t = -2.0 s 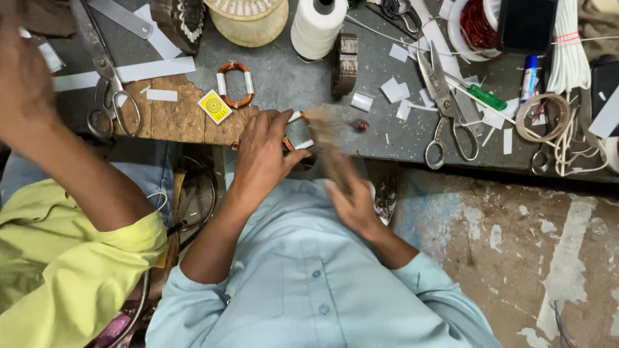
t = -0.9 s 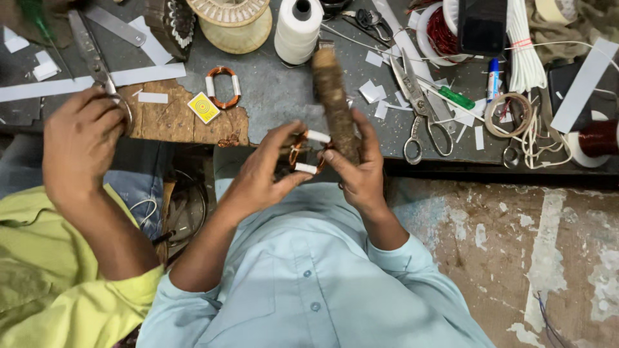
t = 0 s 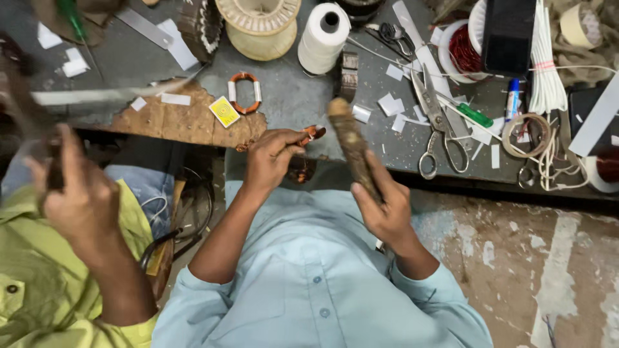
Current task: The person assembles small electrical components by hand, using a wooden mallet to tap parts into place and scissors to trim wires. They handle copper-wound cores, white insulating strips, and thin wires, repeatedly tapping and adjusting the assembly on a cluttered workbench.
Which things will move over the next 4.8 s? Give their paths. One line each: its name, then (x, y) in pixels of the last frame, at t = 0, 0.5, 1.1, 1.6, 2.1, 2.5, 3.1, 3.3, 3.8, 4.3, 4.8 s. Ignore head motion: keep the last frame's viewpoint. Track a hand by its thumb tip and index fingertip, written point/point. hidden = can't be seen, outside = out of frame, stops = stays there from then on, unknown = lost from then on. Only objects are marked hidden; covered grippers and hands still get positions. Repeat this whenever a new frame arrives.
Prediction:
wooden stick mallet: (354, 150) (336, 158) (327, 156) (362, 139) (341, 141) (402, 116) (479, 105) stops
copper coil with white sleeves: (308, 136) (306, 137) (305, 132) (312, 126) (337, 99) (334, 106) (394, 154) (362, 140) (363, 151) (352, 145) (372, 158)
left hand: (297, 150)/(300, 137) (298, 149)/(304, 137) (289, 140)/(296, 130) (313, 149)/(318, 132) (342, 122)/(330, 79) (335, 118)/(327, 77) (386, 143)/(387, 128) (351, 135)/(353, 116) (355, 149)/(353, 134) (343, 137)/(343, 127) (363, 154)/(363, 144)
right hand: (355, 189)/(369, 157) (344, 190)/(349, 156) (336, 189)/(343, 161) (366, 174)/(386, 142) (367, 158)/(376, 124) (414, 139)/(444, 101) (413, 164)/(422, 125) (381, 157)/(381, 145) (375, 153)/(364, 140) (382, 165)/(389, 152) (384, 159)/(378, 148)

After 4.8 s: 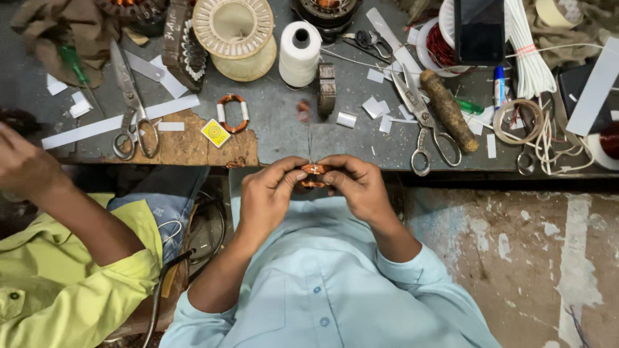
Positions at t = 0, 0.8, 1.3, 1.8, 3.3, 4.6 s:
copper coil with white sleeves: (313, 175) (339, 173) (361, 176) (395, 169) (408, 141) (383, 132)
left hand: (302, 173)/(301, 162) (333, 173)/(335, 159) (356, 172)/(357, 159) (401, 156)/(406, 151) (406, 138)/(421, 121) (383, 125)/(382, 112)
right hand: (327, 175)/(322, 165) (350, 169)/(344, 161) (376, 172)/(372, 164) (398, 174)/(392, 167) (401, 141)/(402, 138) (394, 121)/(392, 113)

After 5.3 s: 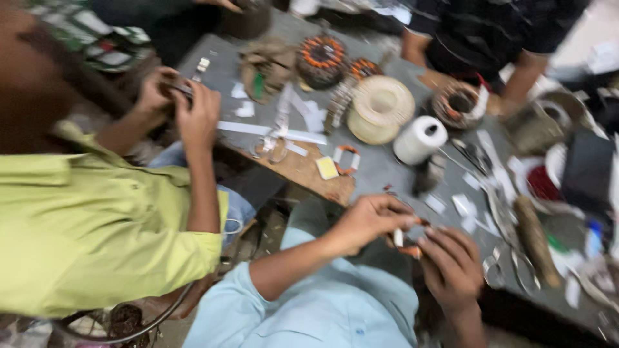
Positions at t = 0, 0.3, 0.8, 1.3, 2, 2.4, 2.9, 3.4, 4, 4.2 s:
copper coil with white sleeves: (411, 238) (420, 234) (418, 233) (418, 222) (408, 220) (404, 225) (395, 240) (390, 253) (405, 275) (451, 295)
left hand: (408, 216)/(412, 216) (403, 242)/(410, 219) (411, 241)/(417, 226) (408, 234)/(408, 217) (402, 218)/(398, 207) (400, 214)/(400, 204) (398, 235)/(396, 219) (393, 252)/(412, 232) (396, 289)/(426, 255) (434, 294)/(471, 285)
right hand: (420, 245)/(423, 237) (428, 246)/(434, 230) (425, 247)/(433, 235) (429, 236)/(437, 218) (418, 224)/(419, 211) (423, 227)/(425, 205) (412, 241)/(400, 230) (436, 228)/(387, 223) (426, 266)/(420, 250) (447, 293)/(452, 283)

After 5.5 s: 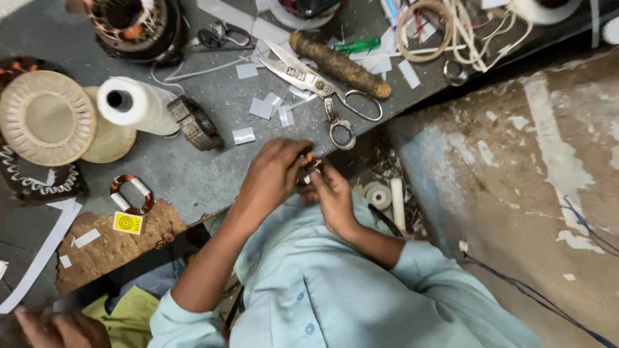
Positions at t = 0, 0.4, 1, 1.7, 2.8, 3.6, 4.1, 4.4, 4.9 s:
copper coil with white sleeves: (309, 169) (290, 211) (263, 227) (269, 220) (268, 187) (268, 199) (279, 158) (277, 144) (242, 177)
laminated steel stator core: (195, 123) (195, 123) (195, 123) (195, 123) (195, 123) (195, 123) (195, 123) (197, 122) (219, 185)
left hand: (303, 162)/(308, 144) (282, 218)/(276, 199) (275, 256)/(242, 213) (271, 241)/(254, 206) (259, 209)/(261, 202) (264, 222)/(266, 218) (266, 179)/(267, 173) (215, 127)/(182, 122) (217, 203)/(199, 189)
right hand: (313, 171)/(307, 163) (305, 203)/(300, 184) (289, 191)/(262, 194) (267, 165)/(252, 201) (294, 174)/(279, 177) (287, 185)/(285, 198) (294, 170)/(282, 145) (291, 156)/(284, 132) (253, 180)/(247, 156)

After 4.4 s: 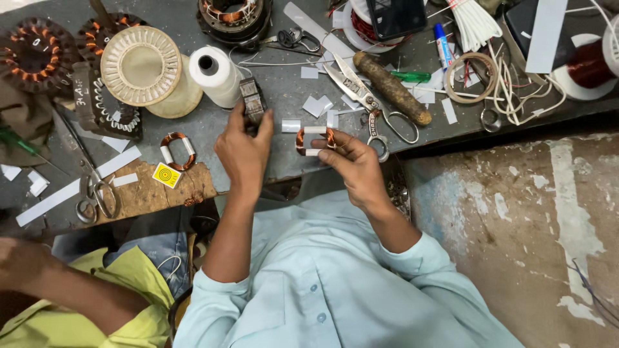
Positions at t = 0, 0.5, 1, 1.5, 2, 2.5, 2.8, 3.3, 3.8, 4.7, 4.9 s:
copper coil with white sleeves: (315, 141) (277, 163) (257, 161) (261, 162) (265, 163) (266, 165) (265, 167) (265, 187) (263, 189) (268, 183) (268, 180)
laminated steel stator core: (252, 104) (254, 164) (255, 162) (262, 162) (265, 161) (267, 166) (265, 164) (261, 171) (260, 173) (267, 168) (265, 163)
left hand: (267, 112)/(240, 100) (249, 179)/(236, 163) (254, 176)/(242, 148) (260, 166)/(250, 151) (259, 165)/(251, 154) (268, 192)/(261, 177) (268, 190)/(264, 179) (264, 197)/(248, 180) (252, 195)/(244, 176) (267, 193)/(254, 185) (267, 191)/(253, 179)
right hand: (325, 155)/(324, 133) (286, 168)/(285, 146) (264, 177)/(263, 143) (260, 186)/(264, 143) (266, 185)/(268, 147) (274, 191)/(275, 173) (273, 187)/(276, 177) (275, 194)/(271, 177) (275, 195)/(269, 178) (285, 187)/(275, 174) (279, 188)/(275, 174)

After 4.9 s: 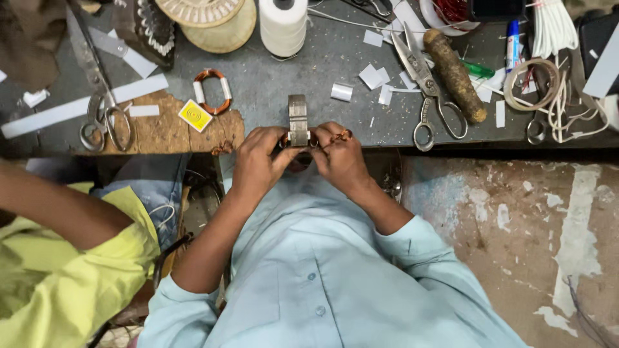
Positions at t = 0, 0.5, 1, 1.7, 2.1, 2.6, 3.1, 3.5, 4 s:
copper coil with white sleeves: (298, 139) (299, 139) (299, 144) (298, 137) (301, 124) (312, 63) stops
copper coil with white sleeves: (212, 91) (212, 91) (212, 91) (212, 91) (212, 91) (212, 91) (212, 91) (213, 88) (313, 167)
laminated steel stator core: (298, 121) (300, 121) (297, 125) (296, 120) (301, 112) (312, 68) stops
left hand: (299, 150)/(286, 134) (304, 152)/(282, 137) (306, 146)/(281, 142) (302, 142)/(282, 138) (310, 137)/(292, 108) (273, 55)/(284, 44) (202, 105)/(195, 94) (229, 106)/(219, 99) (291, 162)/(304, 163)
right hand: (309, 149)/(309, 134) (305, 150)/(316, 136) (300, 151)/(316, 137) (296, 139)/(310, 133) (295, 132)/(299, 109) (350, 74)/(345, 58) (339, 104)/(347, 85) (353, 102)/(358, 91) (321, 163)/(316, 145)

